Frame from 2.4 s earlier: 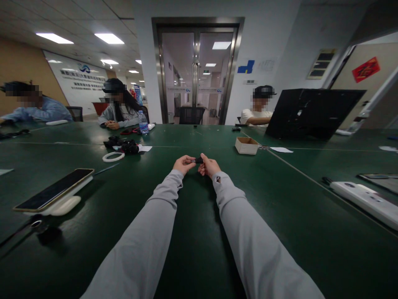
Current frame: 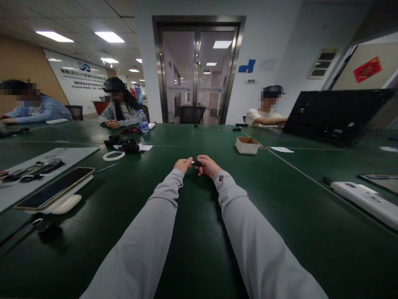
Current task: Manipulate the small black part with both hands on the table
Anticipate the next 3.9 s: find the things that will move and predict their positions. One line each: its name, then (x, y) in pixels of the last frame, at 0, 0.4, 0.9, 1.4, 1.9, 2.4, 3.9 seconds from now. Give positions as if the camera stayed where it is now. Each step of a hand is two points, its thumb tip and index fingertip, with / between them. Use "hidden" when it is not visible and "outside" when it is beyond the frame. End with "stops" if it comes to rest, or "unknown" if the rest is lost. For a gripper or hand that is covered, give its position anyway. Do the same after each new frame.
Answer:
left hand: (192, 158)/(189, 168) (192, 157)/(190, 169) (192, 160)/(194, 159) (193, 164)/(195, 162) (194, 166)/(194, 162) (194, 166)/(193, 163) (191, 160)/(195, 161)

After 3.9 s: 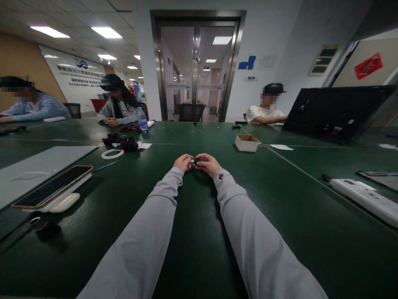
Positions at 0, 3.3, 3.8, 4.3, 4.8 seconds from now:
small black cylindrical part: (195, 161) (342, 223) (344, 223) stops
small black cylindrical part: (43, 226) hidden hidden (143, 142) (189, 159)
right hand: (197, 164)/(198, 158) (340, 223)/(336, 217) (339, 222)/(337, 215) (249, 162)/(247, 151) (193, 156)/(192, 157)

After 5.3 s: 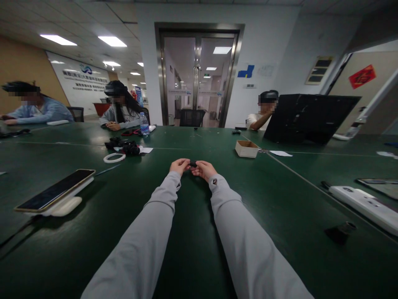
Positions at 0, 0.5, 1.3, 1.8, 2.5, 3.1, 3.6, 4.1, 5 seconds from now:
left hand: (190, 160)/(189, 160) (191, 163)/(188, 160) (190, 162)/(188, 160) (189, 161)/(188, 160) (189, 161)/(187, 162) (188, 160)/(185, 166) (188, 159)/(186, 168) (191, 161)/(188, 165) (194, 164)/(192, 161)

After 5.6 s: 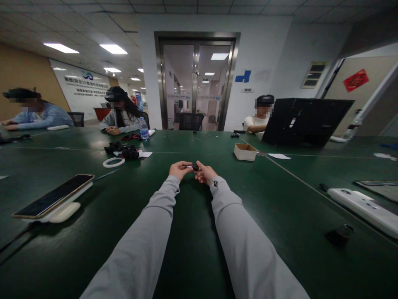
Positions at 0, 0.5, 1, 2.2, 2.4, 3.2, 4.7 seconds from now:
left hand: (194, 169)/(192, 164) (192, 166)/(190, 162) (190, 166)/(189, 167) (188, 165)/(186, 173) (190, 166)/(188, 169) (188, 165)/(188, 164) (189, 167)/(190, 164)
right hand: (197, 161)/(195, 171) (198, 162)/(196, 172) (197, 164)/(195, 172) (194, 172)/(196, 168) (195, 167)/(198, 168) stops

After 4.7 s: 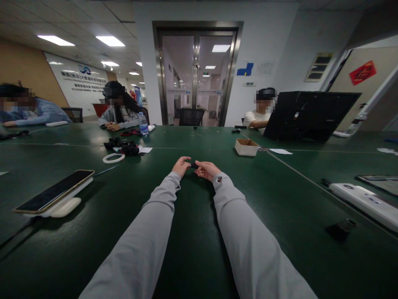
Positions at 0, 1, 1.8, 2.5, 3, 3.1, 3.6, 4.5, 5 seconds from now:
left hand: (189, 163)/(191, 160) (190, 164)/(191, 165) (190, 163)/(189, 166) (191, 161)/(189, 169) (189, 159)/(188, 172) stops

